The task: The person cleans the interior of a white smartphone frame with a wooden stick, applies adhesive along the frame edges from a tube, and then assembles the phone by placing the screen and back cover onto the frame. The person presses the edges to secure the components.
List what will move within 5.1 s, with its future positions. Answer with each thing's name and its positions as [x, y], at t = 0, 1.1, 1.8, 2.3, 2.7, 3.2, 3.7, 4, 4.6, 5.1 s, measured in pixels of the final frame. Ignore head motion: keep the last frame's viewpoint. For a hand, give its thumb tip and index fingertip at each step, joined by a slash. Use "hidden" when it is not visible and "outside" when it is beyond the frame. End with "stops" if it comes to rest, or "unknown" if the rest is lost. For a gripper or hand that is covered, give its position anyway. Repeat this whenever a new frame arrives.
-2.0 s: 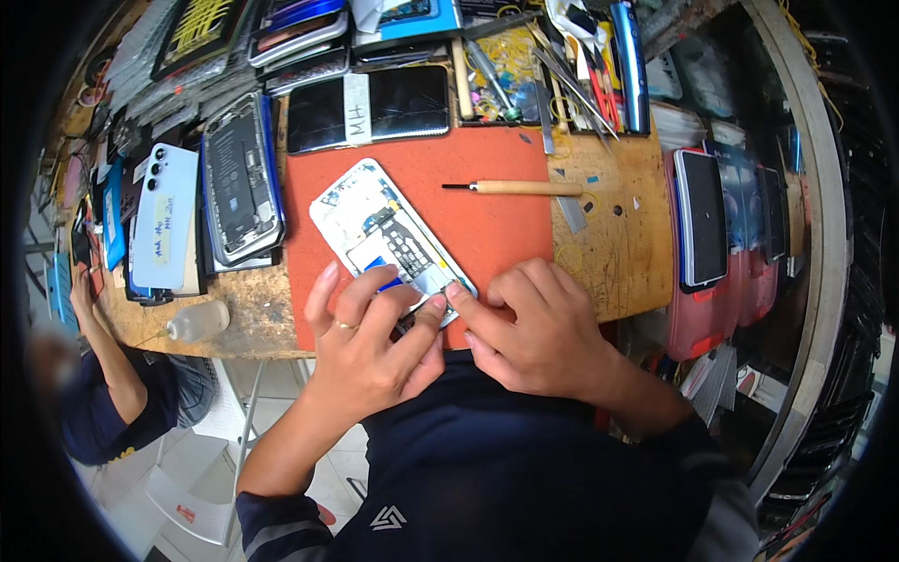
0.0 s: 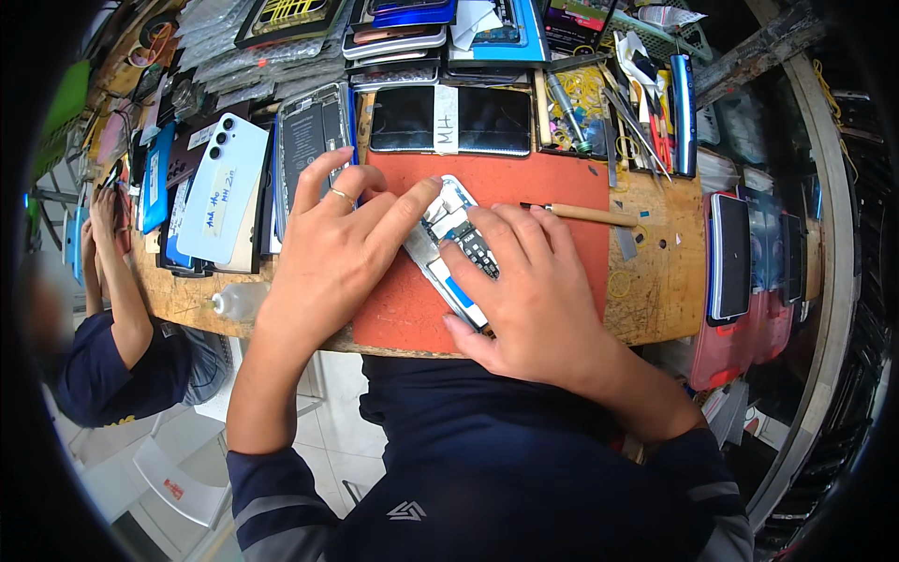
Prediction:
white opened smartphone frame: [457, 253] [453, 243] [456, 245] [454, 246] [465, 255] [470, 256] [463, 256] [477, 266] stops
clear squeeze bottle with needle tip: [242, 302] [242, 302] [242, 302] [242, 302] [242, 302] [242, 302] [242, 302] [242, 302] [242, 302] [308, 296]
small grey tape strip: hidden [425, 246] [401, 461] hidden hidden hidden hidden hidden hidden hidden
left hand: [392, 225]/[428, 179] [405, 272]/[412, 252] [387, 452]/[390, 427] [265, 271]/[269, 270] [239, 305]/[240, 306] [214, 235]/[201, 218] [249, 247]/[245, 237] [149, 247]/[144, 239] [382, 383]/[407, 370] [316, 313]/[298, 271]
right hand: [466, 320]/[455, 251] [471, 315]/[453, 244] [467, 309]/[451, 234] [444, 294]/[433, 227] [463, 270]/[461, 189] [500, 304]/[489, 222] [487, 314]/[488, 238] [497, 321]/[501, 242] [435, 399]/[424, 384] [497, 290]/[503, 279]

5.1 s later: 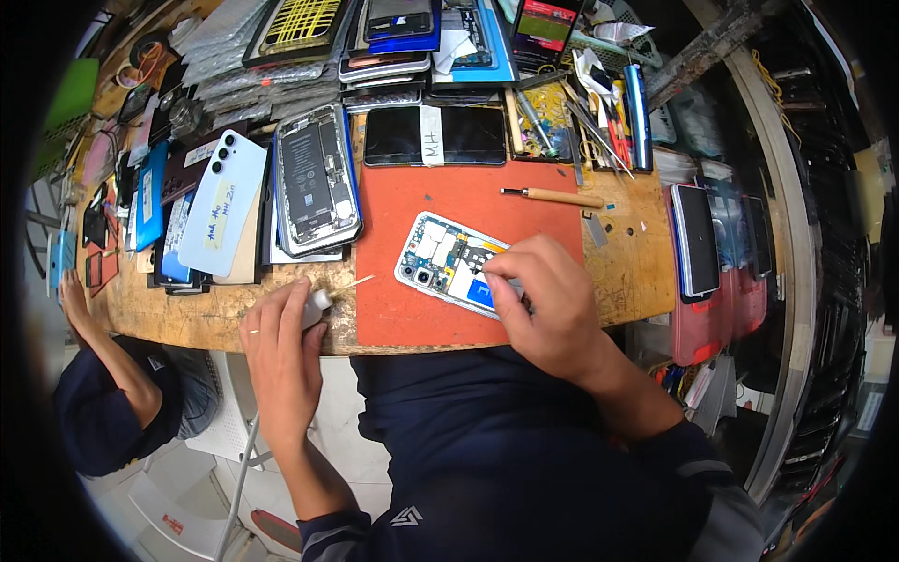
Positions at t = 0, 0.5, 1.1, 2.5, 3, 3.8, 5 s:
white opened smartphone frame: [461, 266] [461, 266] [461, 266] [494, 264] [496, 264] [494, 266] [494, 274]
clear squeeze bottle with needle tip: [309, 309] [330, 204] [107, 263] [122, 257] stops
left hand: [314, 330]/[297, 287] [318, 216]/[287, 175] [102, 256]/[86, 249] [446, 311]/[422, 216] [383, 296]/[382, 290] [400, 296]/[423, 266] [381, 295]/[405, 266]
right hand: [488, 287]/[494, 274] [495, 293]/[500, 289] [549, 275]/[548, 266] [528, 295]/[535, 285] [450, 288]/[448, 276] [568, 253]/[566, 234] [537, 307]/[549, 239]

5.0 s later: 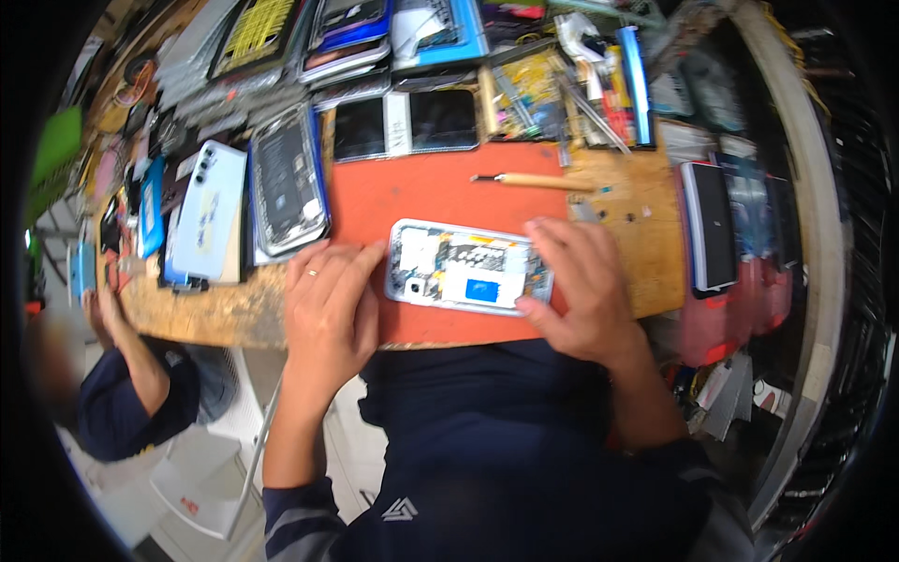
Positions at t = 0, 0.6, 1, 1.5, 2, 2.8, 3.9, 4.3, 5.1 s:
left hand: [358, 290]/[377, 261] [366, 302]/[391, 274] [364, 305]/[389, 274] [373, 306]/[391, 275] [371, 301]/[393, 277] [366, 288]/[394, 247] [364, 298]/[378, 259] [362, 297]/[376, 263] [355, 299]/[368, 267]

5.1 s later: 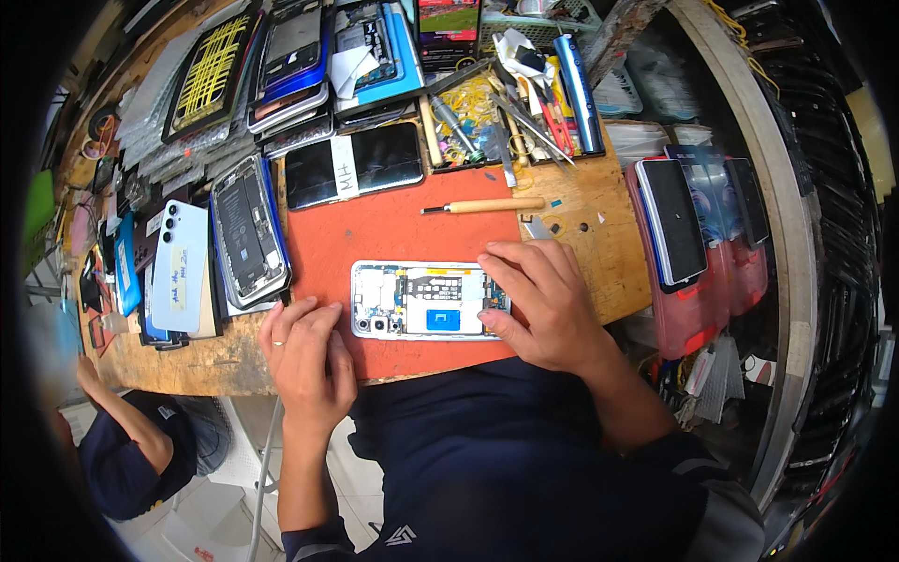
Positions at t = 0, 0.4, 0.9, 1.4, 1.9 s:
white opened smartphone frame: [431, 301] [431, 298] [431, 301] [436, 296] [409, 295]
light blue phone back cover with handwritten label: [178, 267] [178, 267] [178, 267] [178, 267] [199, 270]
left hand: [327, 341]/[334, 309] [332, 349]/[342, 318] [350, 356]/[364, 313] [251, 339]/[235, 314] [200, 325]/[193, 335]
right hand: [485, 316]/[489, 263] [492, 312]/[493, 257] [492, 316]/[492, 260] [496, 334]/[481, 270] [454, 349]/[450, 286]

